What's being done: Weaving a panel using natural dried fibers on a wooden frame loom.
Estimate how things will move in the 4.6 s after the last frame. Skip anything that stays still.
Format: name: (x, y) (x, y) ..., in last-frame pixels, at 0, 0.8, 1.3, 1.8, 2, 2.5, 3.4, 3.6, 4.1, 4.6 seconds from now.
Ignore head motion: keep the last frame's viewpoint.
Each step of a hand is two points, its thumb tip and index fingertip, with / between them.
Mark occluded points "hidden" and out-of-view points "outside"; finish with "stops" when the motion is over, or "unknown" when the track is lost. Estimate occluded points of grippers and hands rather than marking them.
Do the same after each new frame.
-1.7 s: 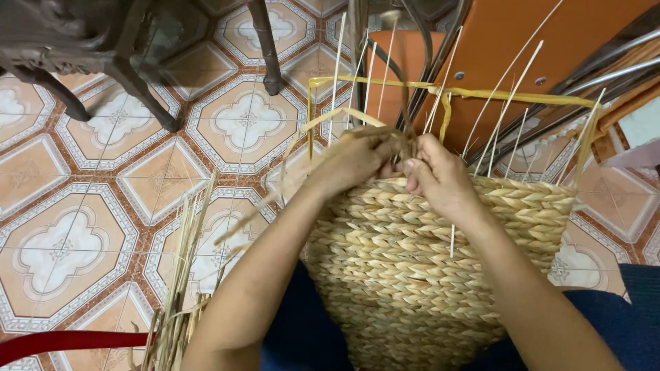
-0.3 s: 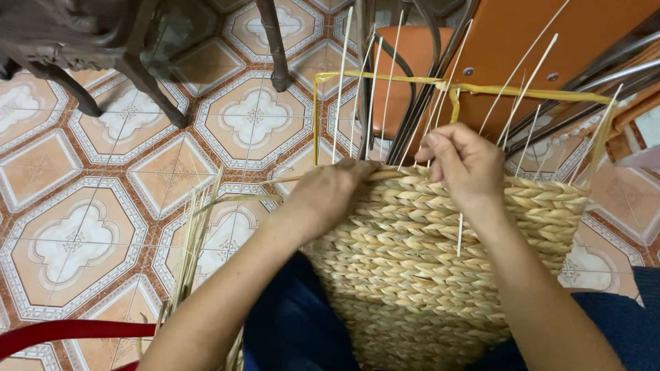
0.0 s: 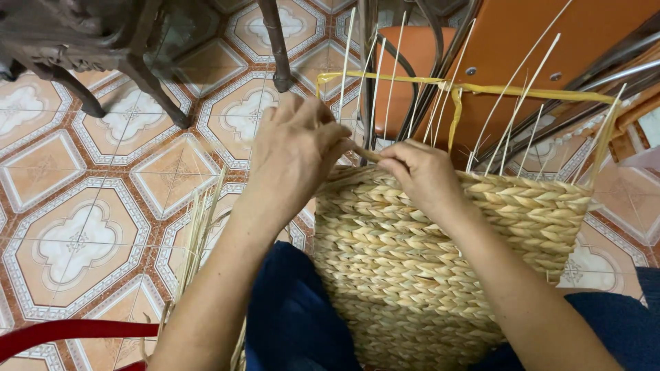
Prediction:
dried fiber strand with orange tip: (356, 149) (264, 139) (271, 180) (258, 177) (263, 174) (331, 71) (275, 223) (254, 204) (274, 94) (356, 144)
thin dried fiber strand: (247, 207) (253, 236) (258, 234) (265, 143) (307, 112) (394, 97) (275, 198) (254, 192) hidden hidden
left hand: (357, 152)/(344, 139) (368, 166)/(354, 143) (364, 192)/(351, 171) (358, 164)/(354, 152) (374, 171)/(364, 163) (369, 150)/(375, 159) (350, 193)/(357, 156) (347, 184)/(352, 162) (354, 158)/(345, 153) (353, 177)/(353, 154)
right hand: (380, 165)/(380, 158) (390, 161)/(383, 154) (390, 154)/(392, 147) (369, 168)/(367, 157) (377, 155)/(376, 150) (380, 152)/(372, 147) (374, 152)/(377, 148) (393, 146)/(390, 146) (364, 156)/(365, 153) (361, 156)/(355, 155)

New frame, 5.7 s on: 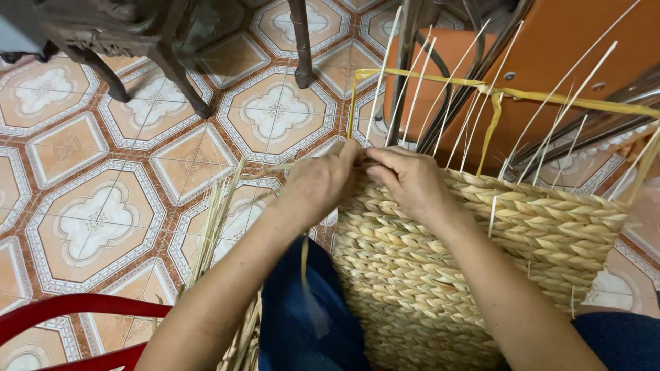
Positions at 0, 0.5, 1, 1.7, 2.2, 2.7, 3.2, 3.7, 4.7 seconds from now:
dried fiber strand with orange tip: (306, 258) (364, 129) (374, 207) (304, 126) (266, 151) (226, 173) (362, 73) (302, 136) (279, 110)
thin dried fiber strand: (278, 167) (262, 168) (257, 197) (251, 247) hidden hidden hidden hidden (260, 171)
left hand: (349, 167)/(347, 154) (377, 177)/(361, 161) (346, 141)/(351, 118) (361, 157)/(358, 123) (348, 184)/(347, 150) (346, 152)/(334, 145) (341, 123)/(344, 122) (307, 129)/(318, 126) (332, 156)/(339, 156)
right hand: (369, 169)/(366, 150) (371, 148)/(370, 146) (381, 147)/(382, 143) (371, 157)/(356, 149) (372, 146)/(373, 140) (350, 158)/(348, 145) (360, 137)/(365, 131) (372, 131)/(364, 123) (327, 136)/(330, 129)

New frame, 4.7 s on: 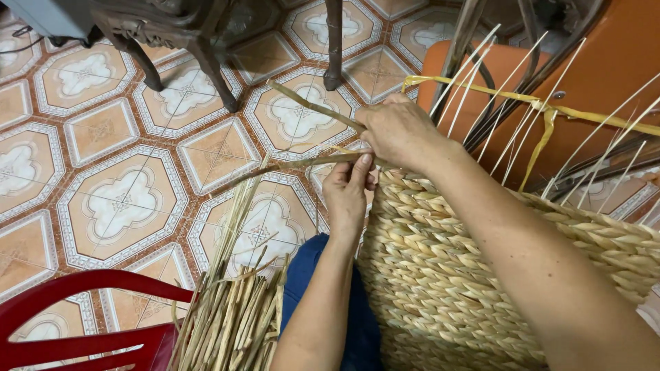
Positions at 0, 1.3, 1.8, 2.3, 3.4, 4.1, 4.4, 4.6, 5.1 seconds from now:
dried fiber strand with orange tip: (320, 108) (440, 96) (430, 159) (443, 168) (448, 166) (437, 168) (442, 173) (445, 203) (451, 205)
thin dried fiber strand: (294, 165) (345, 110) (420, 194) (422, 200) (494, 223) (478, 147) (460, 134) (458, 128) (462, 122)
left hand: (365, 157)/(371, 158) (386, 135)/(399, 142) (391, 150)/(391, 134) (395, 152)/(396, 147) (413, 146)/(418, 150) (414, 153)/(411, 154) (415, 150)/(414, 148) (418, 148)/(418, 147) (414, 159)/(418, 154)
right hand: (363, 137)/(366, 130) (411, 142)/(424, 113) (409, 182)/(405, 180) (433, 216)/(426, 226) (443, 171)/(454, 160) (430, 152)/(430, 144) (441, 147)/(433, 136) (442, 152)/(437, 149) (447, 171)/(455, 158)

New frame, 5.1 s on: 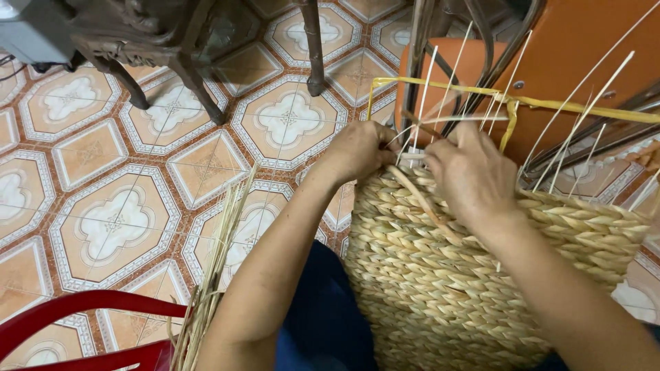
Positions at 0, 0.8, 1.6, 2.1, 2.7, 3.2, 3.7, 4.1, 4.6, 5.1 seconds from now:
woven fiber panel on yellow frame: (478, 239) (479, 245) (459, 226) (460, 219) (461, 209) (464, 223) (464, 228) (459, 240) (462, 246) (455, 243)
dried fiber strand with orange tip: (425, 204) (412, 201) (412, 201) (412, 201) (412, 201) (412, 201) (412, 201) (412, 201) (403, 207) (407, 218)
thin dried fiber strand: (433, 120) (446, 180) (454, 184) hidden hidden (420, 154) (423, 165) hidden hidden hidden
long pale dried fiber strand: hidden hidden hidden hidden hidden (196, 282) (213, 250) (342, 207) (543, 225) (528, 232)
left hand: (391, 159)/(395, 154) (400, 145)/(400, 145) (368, 158)/(378, 158) (218, 264)/(221, 257) (224, 285)/(214, 283) (190, 280)/(198, 285) (205, 256)/(210, 255) (333, 217)/(337, 203) (379, 190)/(383, 181) (376, 176)/(375, 168)
right hand: (422, 169)/(429, 156) (462, 200)/(486, 219) (478, 205)/(486, 220) unknown

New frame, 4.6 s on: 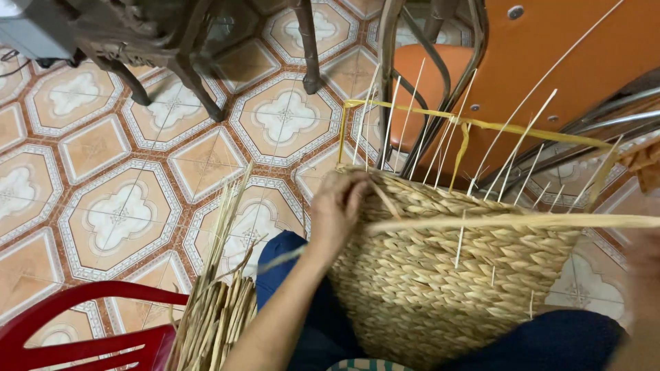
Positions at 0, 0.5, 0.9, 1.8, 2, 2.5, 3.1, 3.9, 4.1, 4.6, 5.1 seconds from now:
dried fiber strand with orange tip: (388, 203) (392, 214) (383, 217) (393, 176) (388, 163) hidden hidden hidden hidden (416, 213) (413, 213)
long pale dried fiber strand: (526, 221) (508, 227) (489, 234) (508, 240) (503, 246) (510, 261) (511, 263) (527, 164) (527, 118) (529, 195) (427, 192)
left hand: (368, 188)/(372, 179) (366, 175)/(364, 168) (361, 183)/(358, 178) (376, 180)/(380, 177) (379, 171)/(374, 170) (380, 170)/(377, 170) (376, 170)/(374, 159) (392, 173)/(386, 169) (389, 172)/(385, 171) (396, 178)/(398, 176) (400, 164)/(401, 176)

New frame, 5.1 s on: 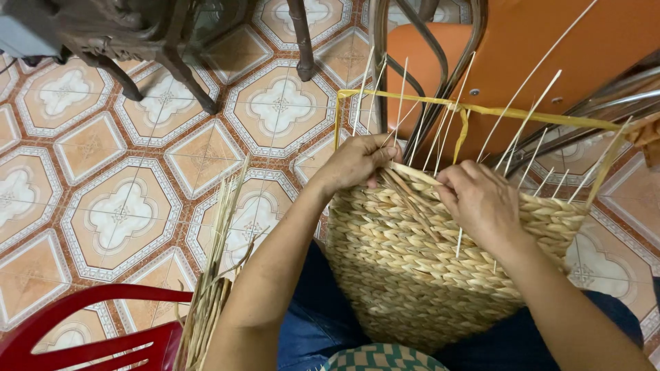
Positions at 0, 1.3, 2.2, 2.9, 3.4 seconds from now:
dried fiber strand with orange tip: (410, 202) (425, 154) hidden hidden hidden
long pale dried fiber strand: (425, 178) (527, 251) (425, 195) (433, 189) (435, 190)
left hand: (396, 151)/(397, 162) (402, 161)/(394, 163) (412, 168)/(414, 163) (217, 256)/(216, 254) (243, 275)/(238, 276)
right hand: (438, 191)/(447, 184) (425, 173)/(426, 159) (430, 184)/(438, 185) (462, 198)/(453, 185) (465, 199)/(456, 186)

